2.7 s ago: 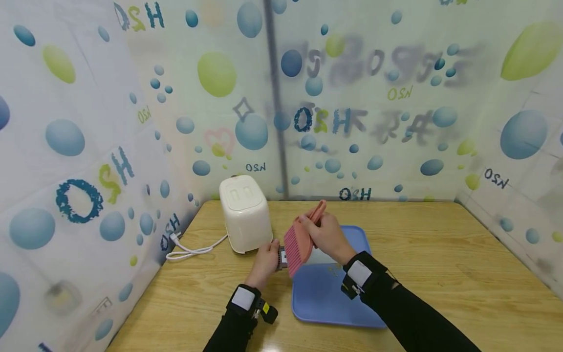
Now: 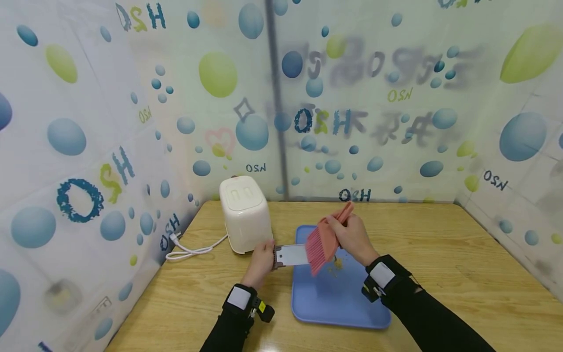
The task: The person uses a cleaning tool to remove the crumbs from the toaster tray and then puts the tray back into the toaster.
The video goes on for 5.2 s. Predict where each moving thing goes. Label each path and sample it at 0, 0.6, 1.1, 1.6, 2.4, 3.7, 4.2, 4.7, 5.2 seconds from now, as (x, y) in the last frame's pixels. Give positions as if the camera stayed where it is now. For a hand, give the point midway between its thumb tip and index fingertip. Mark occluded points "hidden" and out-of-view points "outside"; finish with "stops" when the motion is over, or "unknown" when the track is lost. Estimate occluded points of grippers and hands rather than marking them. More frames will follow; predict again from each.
pink hand brush: (326, 239) (332, 239) (336, 239) (339, 239) (338, 239) (346, 234) (329, 229) (302, 234) (302, 239)
metal toaster crumb tray: (300, 254) (302, 255) (302, 255) (302, 255) (301, 255) (299, 254) (304, 255) (314, 255) (313, 256)
right hand: (334, 219) (340, 219) (344, 219) (346, 220) (346, 225) (357, 215) (333, 207) (304, 213) (304, 220)

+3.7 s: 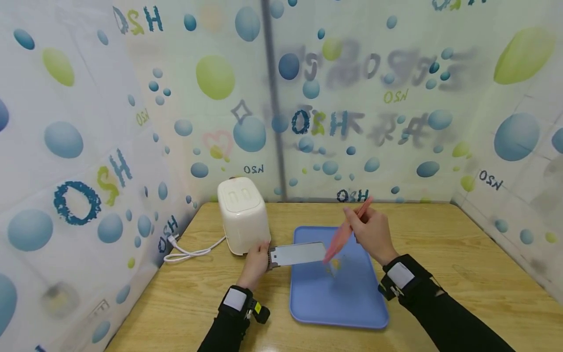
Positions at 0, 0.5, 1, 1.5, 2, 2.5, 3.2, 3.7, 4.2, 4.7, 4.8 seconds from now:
pink hand brush: (343, 235) (326, 229) (300, 235) (299, 240) (303, 242) (309, 242) (321, 239) (330, 239) (339, 238) (346, 239) (349, 238)
metal toaster crumb tray: (297, 254) (302, 256) (312, 255) (311, 257) (315, 257) (287, 257) (297, 256) stops
right hand: (353, 215) (330, 207) (301, 214) (301, 220) (307, 222) (314, 222) (327, 220) (337, 219) (347, 217) (357, 216) (359, 216)

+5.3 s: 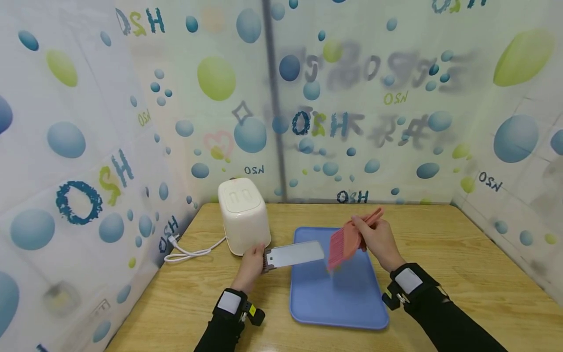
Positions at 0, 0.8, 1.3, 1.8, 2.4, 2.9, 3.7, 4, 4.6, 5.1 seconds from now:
pink hand brush: (349, 239) (380, 226) (404, 240) (409, 249) (409, 255) (403, 251) (412, 259) stops
metal toaster crumb tray: (294, 254) (292, 249) (294, 247) (293, 246) (295, 246) (296, 245) (301, 229) (301, 227) (293, 232) (289, 252)
left hand: (272, 248) (275, 247) (276, 248) (276, 248) (281, 248) (280, 246) (294, 238) (295, 238) (294, 253) (282, 258)
right hand: (359, 220) (390, 219) (420, 226) (420, 250) (427, 271) (411, 261) (311, 244) (311, 241) (312, 243) (312, 260)

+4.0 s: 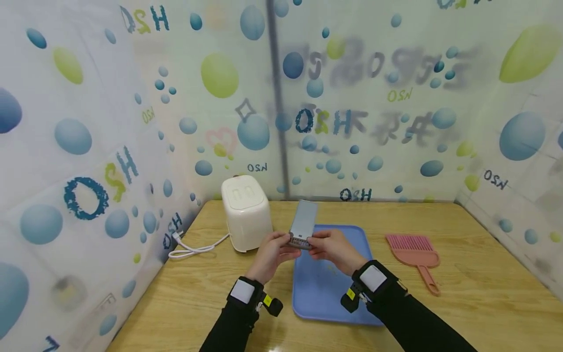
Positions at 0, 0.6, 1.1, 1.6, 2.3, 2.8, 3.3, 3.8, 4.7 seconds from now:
metal toaster crumb tray: (304, 224) (296, 230) (292, 249) (287, 264) (275, 269) (270, 268) (266, 265) (264, 260) (258, 254)
left hand: (298, 235) (297, 250) (285, 255) (245, 212) (253, 204) unknown
right hand: (314, 239) (315, 240) (314, 257) (311, 269) (298, 274) (292, 272) (288, 268) (284, 263) (277, 256)

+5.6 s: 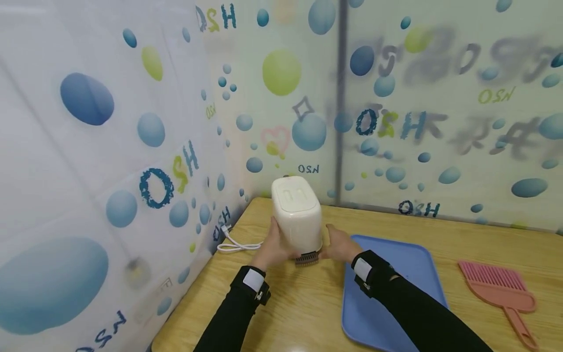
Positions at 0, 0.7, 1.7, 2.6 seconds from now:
left hand: (298, 231) (295, 241) stops

